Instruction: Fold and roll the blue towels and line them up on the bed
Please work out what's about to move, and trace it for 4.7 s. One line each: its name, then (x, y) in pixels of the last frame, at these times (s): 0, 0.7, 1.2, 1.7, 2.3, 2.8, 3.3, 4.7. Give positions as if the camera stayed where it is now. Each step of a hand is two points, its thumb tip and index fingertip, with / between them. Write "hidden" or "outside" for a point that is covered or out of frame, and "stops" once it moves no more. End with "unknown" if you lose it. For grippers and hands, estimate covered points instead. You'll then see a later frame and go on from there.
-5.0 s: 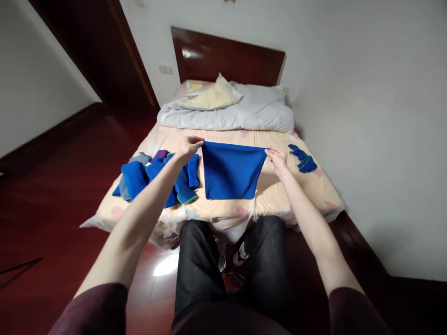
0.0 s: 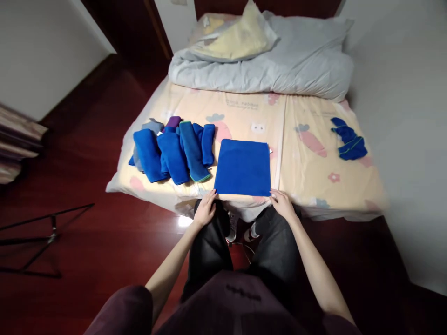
left hand: (215, 204)/(220, 192) (213, 195)/(219, 188) (213, 194)/(216, 190) (216, 186)/(216, 184) (215, 183)/(215, 182) (215, 185)/(216, 184) (216, 184)/(216, 183) (221, 193)/(223, 184)
right hand: (270, 196)/(266, 190) (267, 194)/(266, 187) (267, 197)/(266, 191) (268, 190)/(267, 189) (265, 188)/(267, 187) (266, 186)/(267, 186) (269, 186)/(268, 185) (265, 195)/(263, 187)

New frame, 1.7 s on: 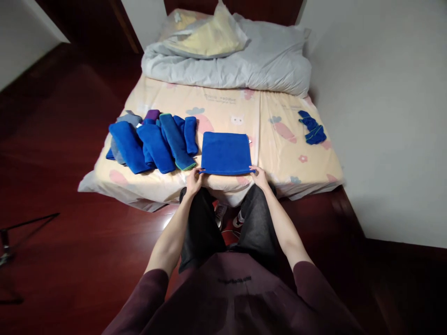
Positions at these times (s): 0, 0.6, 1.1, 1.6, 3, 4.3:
left hand: (203, 173)/(202, 172) (201, 171)/(202, 171) (202, 173)/(203, 172) (203, 171)/(202, 172) (208, 180)/(209, 172) (202, 171)/(200, 170)

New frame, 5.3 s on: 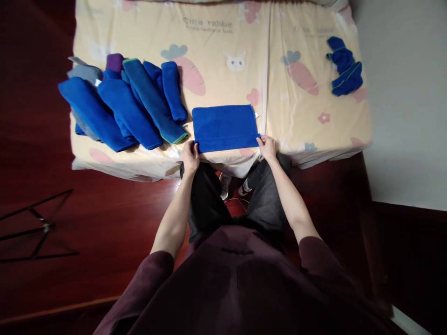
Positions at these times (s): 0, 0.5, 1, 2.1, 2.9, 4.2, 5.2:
small square blue towel: (225, 128) (225, 129) (225, 127) (225, 126) (224, 132) (224, 132) (224, 139)
left hand: (195, 143)/(196, 143) (196, 146)/(193, 139) (211, 152)/(206, 139) (197, 145)/(196, 140) (194, 143)/(191, 142) (206, 147)/(200, 138) (193, 141)/(190, 137)
right hand: (256, 136)/(257, 141) (260, 136)/(259, 137) (249, 147)/(244, 137) (254, 133)/(255, 130) (252, 132)/(257, 133) (251, 144)/(248, 133) (252, 132)/(255, 134)

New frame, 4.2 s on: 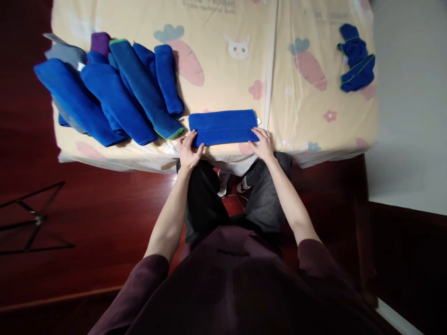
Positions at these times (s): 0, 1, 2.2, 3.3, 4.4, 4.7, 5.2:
small square blue towel: (223, 128) (224, 135) (225, 141) (216, 106) (188, 101) stops
left hand: (204, 144)/(198, 134) (190, 137)/(186, 133) (206, 158)/(204, 155) (217, 94)/(212, 83) (191, 95)/(184, 86) stops
right hand: (252, 142)/(249, 130) (254, 129)/(256, 131) (251, 140)/(249, 130) (217, 127)/(219, 110) (179, 119)/(186, 104) stops

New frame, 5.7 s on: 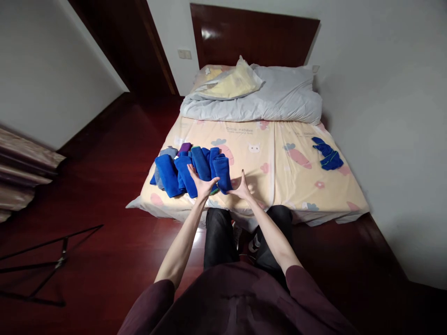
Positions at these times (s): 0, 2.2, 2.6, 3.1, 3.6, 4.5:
long blue towel with green trim: (328, 154) (331, 152) (335, 176) outside (326, 330) (326, 252)
left hand: (219, 174)/(196, 163) (261, 201)/(261, 202) (266, 211)/(267, 211) (274, 294)/(274, 263) (238, 249)/(241, 250) (268, 247)/(267, 244)

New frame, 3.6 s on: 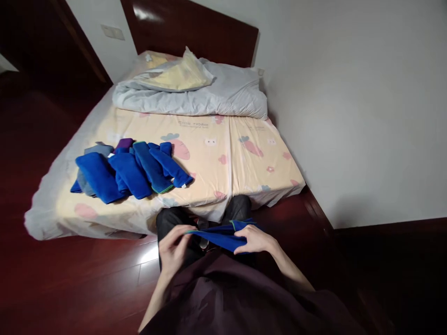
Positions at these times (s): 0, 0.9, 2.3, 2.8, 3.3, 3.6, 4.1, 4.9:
long blue towel with green trim: (223, 236) (244, 192) (174, 233) (149, 244) (165, 211) (220, 198) (253, 171) (247, 133)
left hand: (189, 229)/(194, 231) (223, 224)/(223, 222) unknown
right hand: (233, 253)/(240, 245) (222, 225)/(217, 221) (252, 213)/(248, 213) (257, 205)/(252, 204) (268, 200)/(265, 198) (310, 181)/(308, 178) (316, 162)/(315, 163) (300, 150)/(296, 147)

